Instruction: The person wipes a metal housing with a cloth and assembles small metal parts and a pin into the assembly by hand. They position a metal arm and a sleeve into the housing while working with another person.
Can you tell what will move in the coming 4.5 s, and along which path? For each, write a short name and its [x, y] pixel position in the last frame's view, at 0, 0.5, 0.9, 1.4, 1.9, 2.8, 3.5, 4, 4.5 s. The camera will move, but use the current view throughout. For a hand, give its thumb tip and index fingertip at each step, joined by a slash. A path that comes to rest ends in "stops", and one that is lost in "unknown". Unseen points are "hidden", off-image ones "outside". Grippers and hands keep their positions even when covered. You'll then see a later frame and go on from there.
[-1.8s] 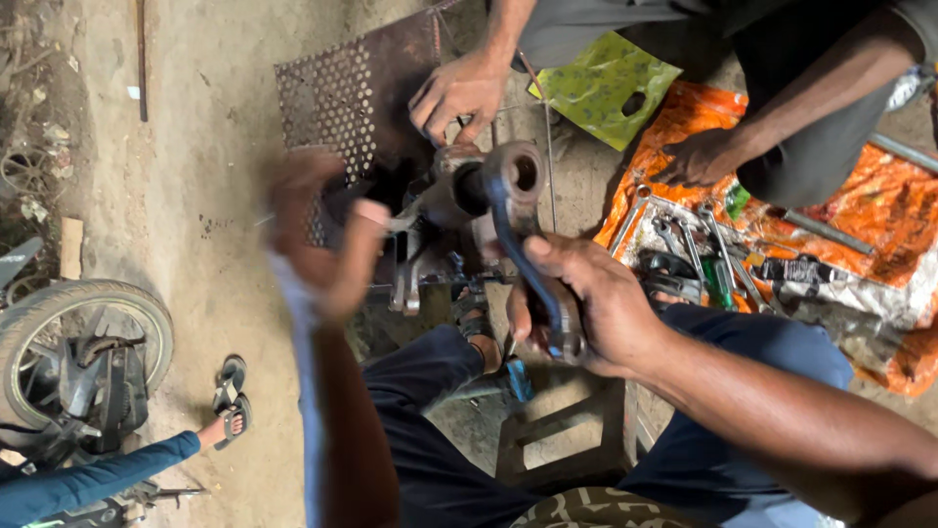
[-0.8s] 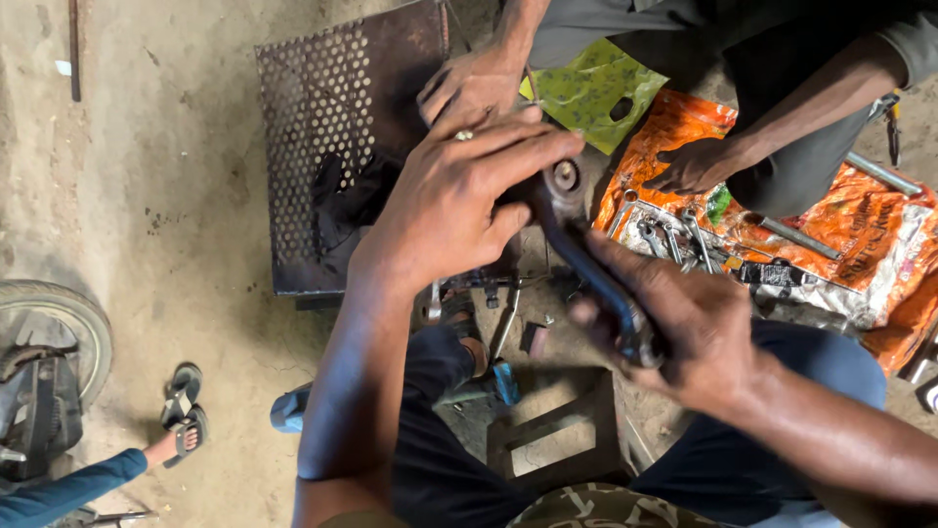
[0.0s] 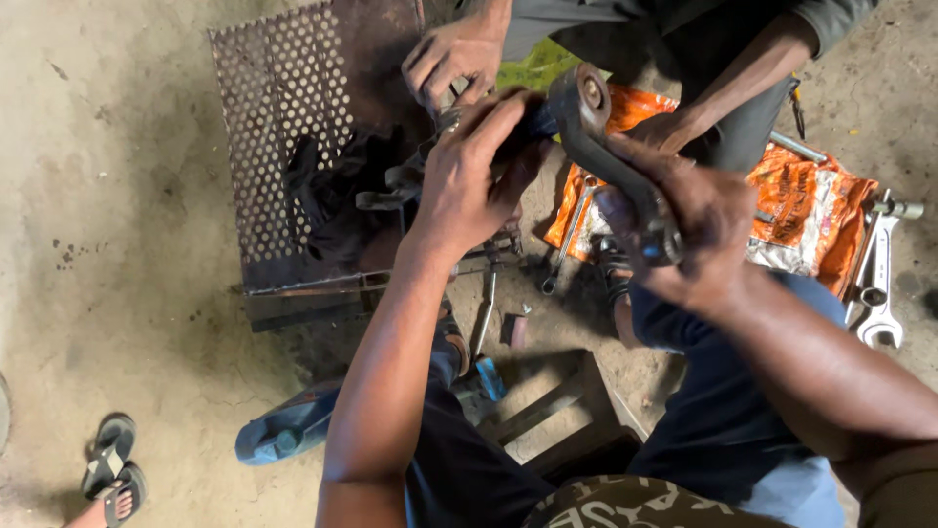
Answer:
curved metal arm with two eyelets: [616, 173] [617, 172] [615, 182] [612, 182] [602, 188] [610, 194] [628, 181] [669, 146] [638, 173]
rusty metal gearbox housing with shaft: [476, 220] [474, 228] [490, 221] [492, 219] [502, 215] [502, 203] stops
left hand: [538, 147]/[532, 89] [535, 140]/[528, 103] [535, 148]/[524, 106] [551, 139]/[539, 86] [552, 151]/[541, 105] [532, 158]/[516, 120] [524, 158]/[513, 121] [514, 142]/[513, 114] [510, 132]/[502, 111]
right hand: [604, 185]/[619, 142] [637, 222]/[633, 159] [622, 216]/[624, 161] [654, 196]/[608, 148] [646, 189]/[583, 182] [608, 251]/[625, 155] [622, 234]/[640, 144] [665, 170]/[661, 132] [634, 226]/[648, 147]

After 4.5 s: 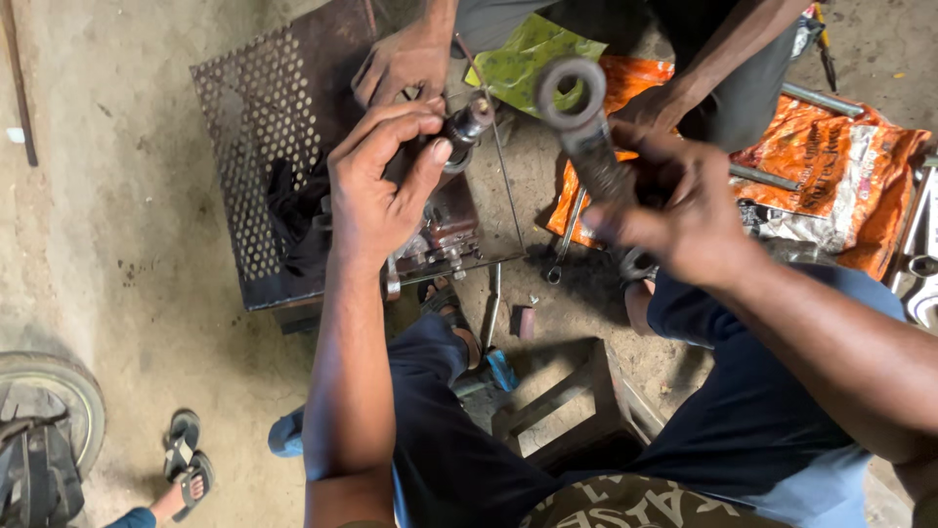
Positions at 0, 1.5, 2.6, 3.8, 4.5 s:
curved metal arm with two eyelets: [596, 164] [551, 226] [473, 158] [457, 153] [458, 157]
rusty metal gearbox housing with shaft: [440, 213] [441, 224] [436, 250] [451, 229] [448, 231]
left hand: [446, 142]/[433, 122] [460, 156]/[449, 134] [479, 184]/[456, 132] [493, 167]/[463, 125] [461, 169]/[455, 134]
right hand: [593, 223]/[610, 133] [560, 167]/[532, 208] [506, 122]/[470, 191] [507, 180]/[485, 72] [503, 175]/[483, 92]

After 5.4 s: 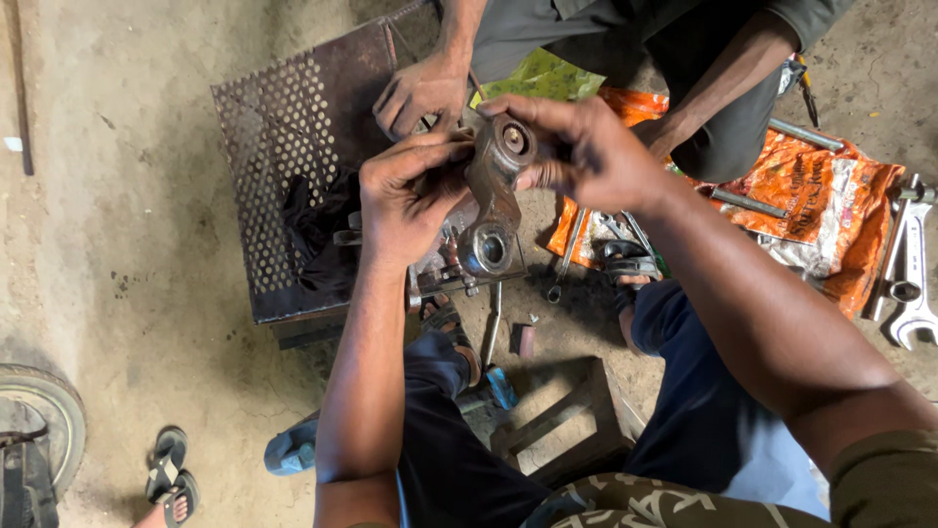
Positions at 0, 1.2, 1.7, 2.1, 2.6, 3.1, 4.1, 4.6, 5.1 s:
curved metal arm with two eyelets: [494, 194] [496, 209] [513, 192] [536, 181] [529, 185] [540, 191] [536, 193] [519, 193] [519, 195]
rusty metal gearbox housing with shaft: [448, 242] [452, 247] [464, 220] [476, 242] [474, 245] [479, 247] [454, 240] stops
steel hex nut: hidden hidden hidden hidden hidden hidden [576, 68] [530, 120] [532, 116]
left hand: [474, 175]/[467, 148] [479, 185]/[468, 137] [488, 187]/[478, 102] [530, 165]/[500, 82] [517, 162]/[506, 90] [539, 168]/[518, 99] [570, 171]/[526, 100] [527, 164]/[498, 84] [525, 165]/[499, 90]
right hand: [509, 192]/[485, 103] [509, 210]/[488, 112] outside/[564, 36] [537, 117]/[541, 91] [543, 125]/[540, 94] [545, 0]/[521, 62] [579, 93]/[576, 41] [539, 152]/[524, 97] [524, 152]/[554, 95]

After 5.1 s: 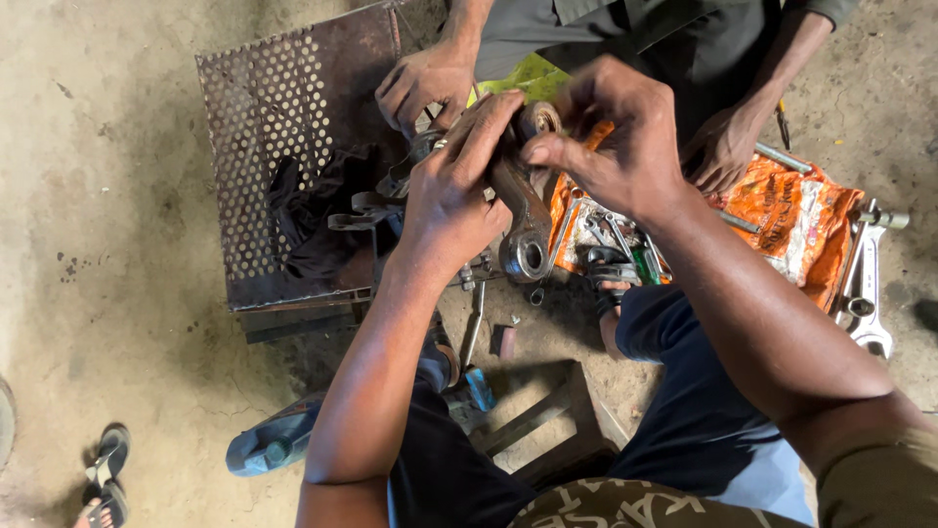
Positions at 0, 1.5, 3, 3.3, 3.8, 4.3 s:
curved metal arm with two eyelets: [519, 198] [520, 203] [461, 167] [404, 140] [418, 87] [411, 81]
rusty metal gearbox housing with shaft: [447, 235] [449, 235] [426, 210] [423, 219] [412, 206] [401, 181]
left hand: [524, 170]/[511, 92] [519, 173]/[504, 93] [398, 192]/[387, 187] [391, 227]/[372, 224] [405, 204]/[332, 182] [386, 193]/[317, 150]
right hand: [528, 156]/[562, 103] [512, 122]/[567, 109] [449, 122]/[446, 86] [361, 163]/[364, 124] [344, 167]/[352, 132] [482, 145]/[486, 136]

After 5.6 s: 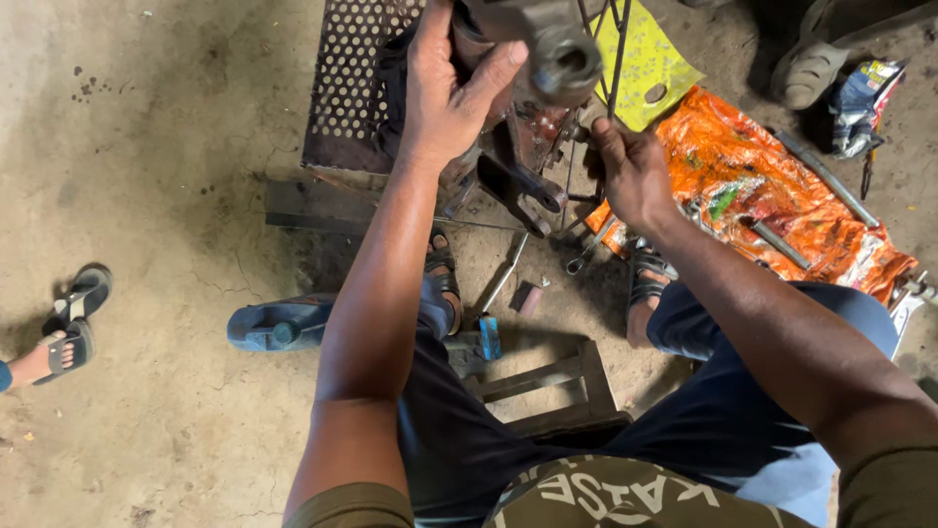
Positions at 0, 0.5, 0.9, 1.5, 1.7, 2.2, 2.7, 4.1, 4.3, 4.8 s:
curved metal arm with two eyelets: [535, 32] [509, 32] [477, 33] [444, 9] [435, 6] outside outside outside outside outside
rusty metal gearbox housing with shaft: [520, 125] [518, 123] [514, 111] [511, 99] [511, 97] [510, 102] [508, 98] [505, 92] [502, 96] [498, 102]
left hand: [516, 52]/[495, 0] [523, 63]/outside [525, 55]/outside [517, 58]/[502, 24] [518, 57]/[494, 18] [522, 58]/[485, 11] [523, 56]/outside [317, 28]/outside [133, 74]/outside [494, 71]/[483, 27]
right hand: [593, 124]/[588, 159] [596, 117]/[593, 153] [598, 113]/[592, 149] [595, 117]/[590, 151] [595, 118]/[596, 138] [596, 123]/[593, 156] [589, 129]/[593, 146] [582, 130]/[587, 140] stops

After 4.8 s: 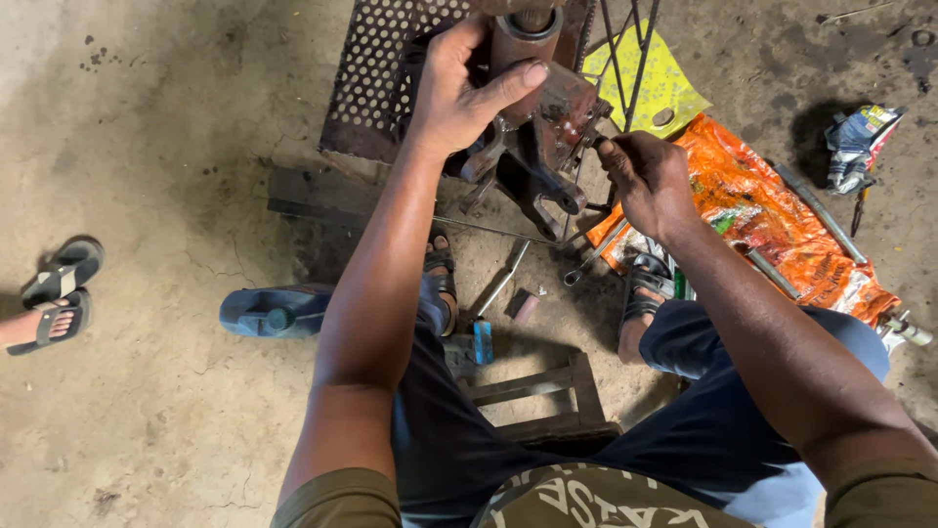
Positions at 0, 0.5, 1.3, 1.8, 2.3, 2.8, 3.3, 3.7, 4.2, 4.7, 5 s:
curved metal arm with two eyelets: [506, 4] outside [460, 5] [474, 12] [503, 29] [526, 37] [552, 36] [568, 39] [585, 32] stops
left hand: [536, 79]/[528, 37] [531, 81]/[528, 48] [529, 83]/[526, 43] [524, 84]/[515, 37] [529, 86]/[518, 67] [534, 84]/[530, 57] stops
right hand: [604, 145]/[606, 160] [600, 157]/[608, 153] [603, 162]/[612, 156] [606, 160]/[614, 158] [606, 164]/[608, 162] [607, 162]/[610, 163] [608, 158]/[615, 173] [608, 154]/[603, 170] [628, 134]/[609, 165] [610, 155]/[628, 152] [606, 167]/[620, 152]

